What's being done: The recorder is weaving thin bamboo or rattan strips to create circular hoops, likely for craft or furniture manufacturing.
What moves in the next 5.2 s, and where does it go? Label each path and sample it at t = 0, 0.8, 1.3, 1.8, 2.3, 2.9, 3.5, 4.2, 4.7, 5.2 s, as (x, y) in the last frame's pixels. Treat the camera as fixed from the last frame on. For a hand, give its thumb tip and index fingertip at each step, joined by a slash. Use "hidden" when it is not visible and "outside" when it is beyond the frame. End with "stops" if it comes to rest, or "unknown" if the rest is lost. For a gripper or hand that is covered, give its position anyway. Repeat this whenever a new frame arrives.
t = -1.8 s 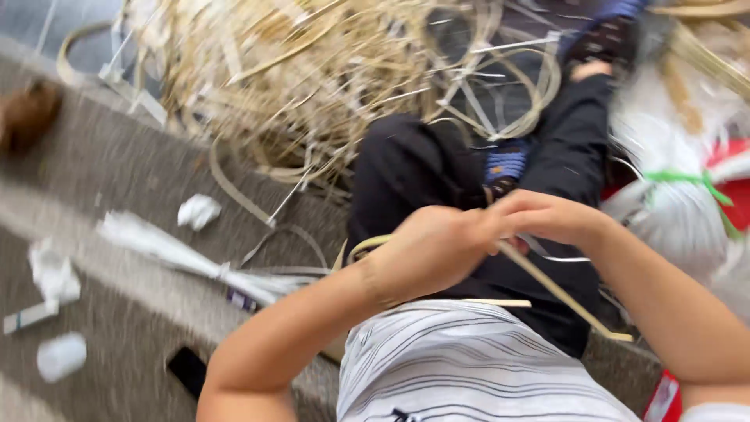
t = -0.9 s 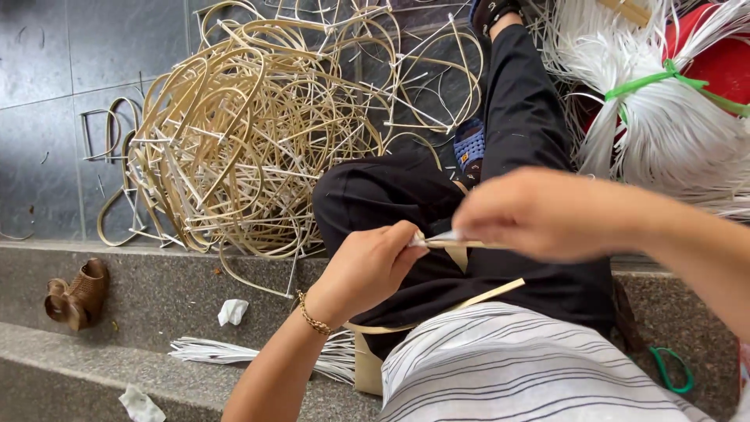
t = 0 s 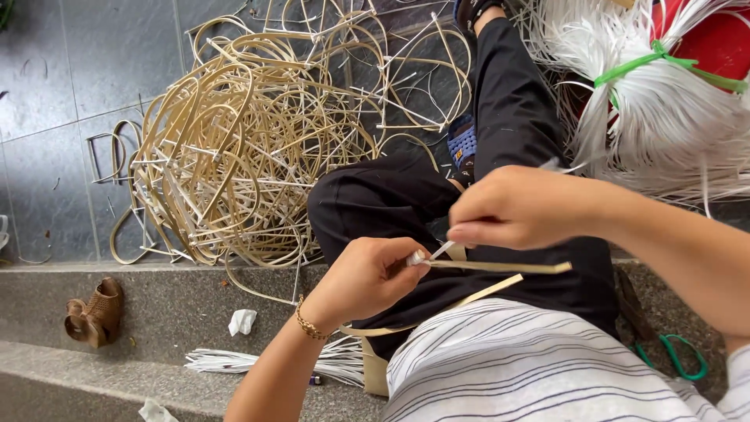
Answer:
bamboo hoop with crossbar: (422, 287) (411, 259) (403, 267) (411, 258) (417, 257) (422, 274) (442, 280) (456, 290) (450, 287) (446, 285)
white plastic binding strip: (451, 243) (509, 230) (524, 255) (524, 256) (463, 286) (466, 285) (560, 233) (542, 269) (565, 244) (457, 230)
left hand: (426, 269)/(423, 264) (412, 233)/(413, 223) (401, 240)/(397, 239) (404, 245)/(394, 241) (417, 246)/(404, 247) (433, 257)/(422, 256) (441, 269)/(430, 264) (449, 294)/(434, 285) (442, 272)/(439, 266) (442, 276)/(435, 271)
right hand: (457, 246)/(451, 247) (462, 283)/(443, 273) (461, 293)/(472, 288) (446, 311)/(454, 312) (465, 307)/(452, 307) (457, 292)/(449, 304) (448, 228)/(447, 234) (454, 270)/(451, 290) (458, 273)/(455, 286) (457, 244)/(455, 262)

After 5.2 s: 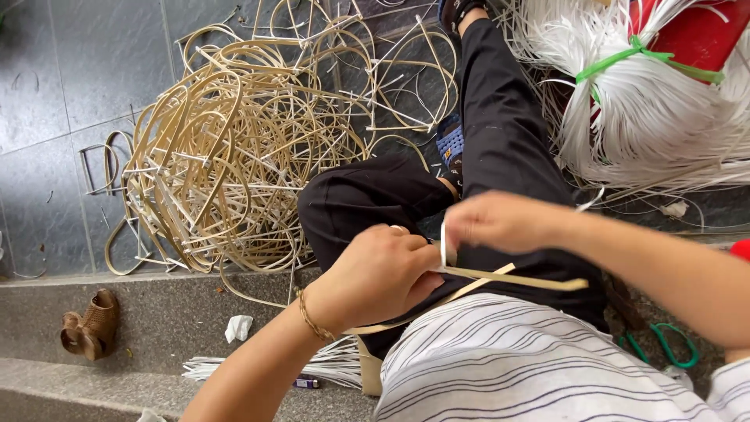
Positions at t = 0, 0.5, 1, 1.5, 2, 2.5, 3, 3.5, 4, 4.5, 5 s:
bamboo hoop with crossbar: (439, 285) (434, 287) (440, 286) (422, 281) (435, 282) (431, 280) (417, 280) (412, 271) (420, 279) (416, 280) (415, 285)
white plastic binding strip: (451, 229) (448, 215) (449, 240) (561, 245) (448, 229) (449, 209) (494, 236) (549, 254) (554, 238) (518, 181) (517, 209)
left hand: (435, 276)/(428, 271) (431, 269)/(412, 274) (435, 284)/(424, 271) (430, 251)/(419, 255) (434, 262)/(417, 267) (434, 265)/(415, 267) (430, 252)/(413, 256) (423, 250)/(412, 254) (432, 267)/(429, 259) (434, 269)/(424, 267) (445, 297)/(429, 287)
right hand: (451, 242)/(451, 261) (455, 230)/(458, 240) (448, 251)/(437, 260) (455, 282)/(451, 292) (450, 242)/(450, 253) (461, 229)/(463, 240) (467, 253)/(459, 260) (462, 297)/(445, 300) (453, 275)/(451, 281) (454, 242)/(454, 256) (453, 256)/(441, 264)

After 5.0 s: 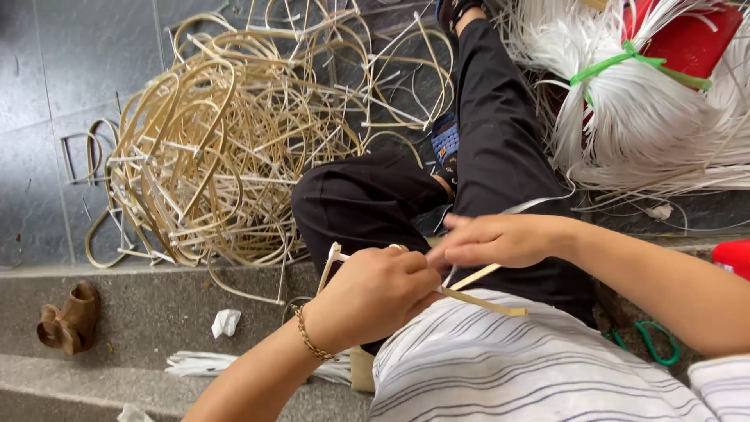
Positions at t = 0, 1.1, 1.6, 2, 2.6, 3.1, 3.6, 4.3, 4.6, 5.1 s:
bamboo hoop with crossbar: (410, 287) (398, 284) (391, 283) (391, 283) (388, 284) (387, 282) (375, 276) (376, 282) (377, 282) (366, 279)
white plastic binding strip: (510, 211) (442, 230) (445, 237) (449, 234) (563, 254) (441, 229) (448, 274) (446, 240) (444, 232) (452, 265)
left hand: (440, 299)/(424, 289) (430, 272)/(430, 260) (427, 268)/(415, 267) (427, 268)/(418, 264) (433, 274)/(428, 267) (434, 276)/(426, 268) (424, 268)/(412, 265) (431, 276)/(419, 275) (432, 281)/(431, 274) (429, 269)/(417, 266)
right hand: (447, 257)/(435, 265) (437, 238)/(440, 251) (453, 248)/(449, 252) (457, 248)/(455, 253) (450, 282)/(445, 287) (448, 244)/(451, 253) (454, 267)/(454, 271) (454, 253)/(454, 259) (447, 262)/(445, 271) (454, 262)/(460, 270)

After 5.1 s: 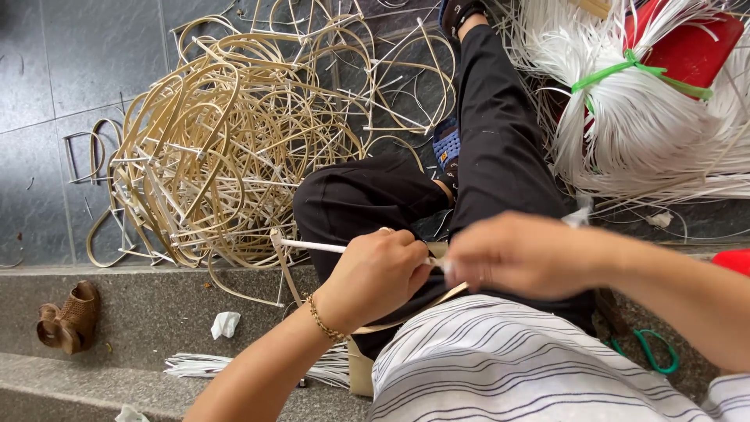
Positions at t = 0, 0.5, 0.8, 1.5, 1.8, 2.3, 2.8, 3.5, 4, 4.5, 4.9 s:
bamboo hoop with crossbar: (366, 279) (366, 272) (364, 269) (369, 274) (370, 275) (373, 276) (370, 254) (375, 299) (380, 294) stops
white plastic binding strip: (451, 267) (532, 244) (438, 131) (348, 182) (350, 194) (350, 210) (349, 170) (406, 159) (435, 273) (448, 276) (489, 171)
left hand: (429, 271)/(417, 268) (430, 256)/(424, 252) (401, 219)/(400, 212) (405, 225)/(414, 215) (408, 224)/(416, 210) (411, 223)/(414, 209) (378, 233)/(388, 229) (433, 254)/(422, 247) (421, 247)/(426, 230) (440, 248)/(443, 237) (440, 240)/(440, 233)
right hand: (454, 264)/(459, 272) (455, 284)/(448, 288) (423, 222)/(417, 210) (432, 244)/(418, 224) (432, 248)/(414, 224) (427, 247)/(410, 217) (409, 217)/(394, 197) (417, 212)/(422, 211) (447, 290)/(432, 280) (446, 217)/(445, 250) (468, 229)/(467, 234)

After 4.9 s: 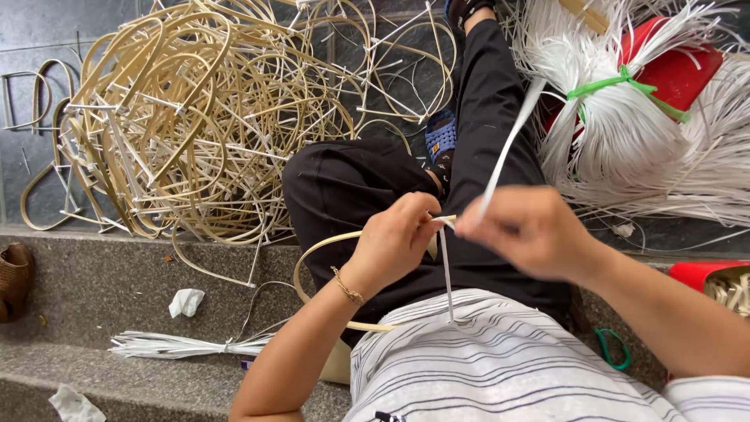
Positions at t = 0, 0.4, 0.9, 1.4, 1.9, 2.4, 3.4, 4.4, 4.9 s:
bamboo hoop with crossbar: (370, 278) (369, 281) (374, 285) (362, 282) (368, 285) (365, 285) (367, 285) (405, 172) (447, 92)
white plastic binding strip: (498, 164) (484, 281) (449, 145) (471, 290) (428, 192) (446, 244) (432, 232) (403, 195) (442, 123)
green-handled scissors: (600, 340) (600, 340) (600, 340) (600, 340) (600, 340) (600, 340) (600, 340) (598, 338) (587, 324)
left hand: (438, 230)/(440, 221) (447, 237)/(433, 232) (446, 252)/(442, 245) (444, 241)/(428, 235) (438, 246)/(429, 241) (436, 243)/(436, 236) (424, 245)/(431, 233) (379, 169)/(379, 169) (385, 154)/(385, 146)
right hand: (471, 220)/(467, 225) (474, 256)/(459, 240) (444, 203)/(454, 217) (475, 270)/(460, 259) (467, 190)/(443, 188) (451, 236)/(450, 219) (443, 235)/(427, 214) (581, 339)/(601, 327) (580, 338)/(587, 298)

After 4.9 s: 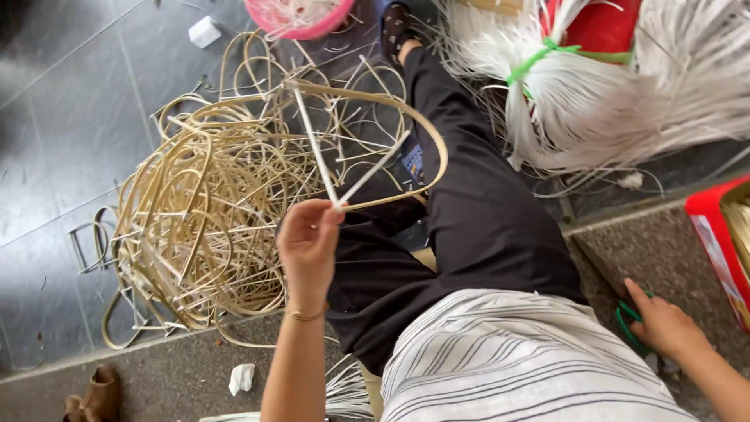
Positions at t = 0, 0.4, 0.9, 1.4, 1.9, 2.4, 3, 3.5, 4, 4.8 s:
bamboo hoop with crossbar: (369, 143) (399, 150) (369, 164) hidden hidden hidden hidden hidden hidden hidden
white plastic binding strip: (375, 170) (427, 187) (424, 140) hidden hidden hidden hidden hidden hidden hidden
green-handled scissors: (627, 307) (510, 265) (509, 257) (627, 281) (619, 288) hidden hidden hidden hidden hidden
bundle of U-shaped bamboo strips: hidden hidden outside outside outside outside (358, 123) (311, 123) (298, 168) (184, 262)
short white tie string: hidden hidden hidden hidden outside (484, 23) (442, 92) (418, 90) (378, 11) hidden
left hand: (333, 212)/(331, 205) (394, 236)/(386, 232) (371, 239)/(364, 238) (289, 258)/(261, 249) (338, 228)/(322, 219) (343, 279)/(330, 273) (353, 163)/(376, 152) (356, 191)/(371, 198) (335, 188)/(350, 199) (277, 324)/(270, 288)
right hand: (632, 323)/(625, 277) (511, 294)/(514, 236) (509, 272)/(519, 238) (635, 309)/(646, 279) (542, 118)/(543, 91) (523, 7)/outside (444, 157)/(433, 154) (413, 91)/(421, 96) (346, 9)/(358, 15) (301, 220)/(284, 197)

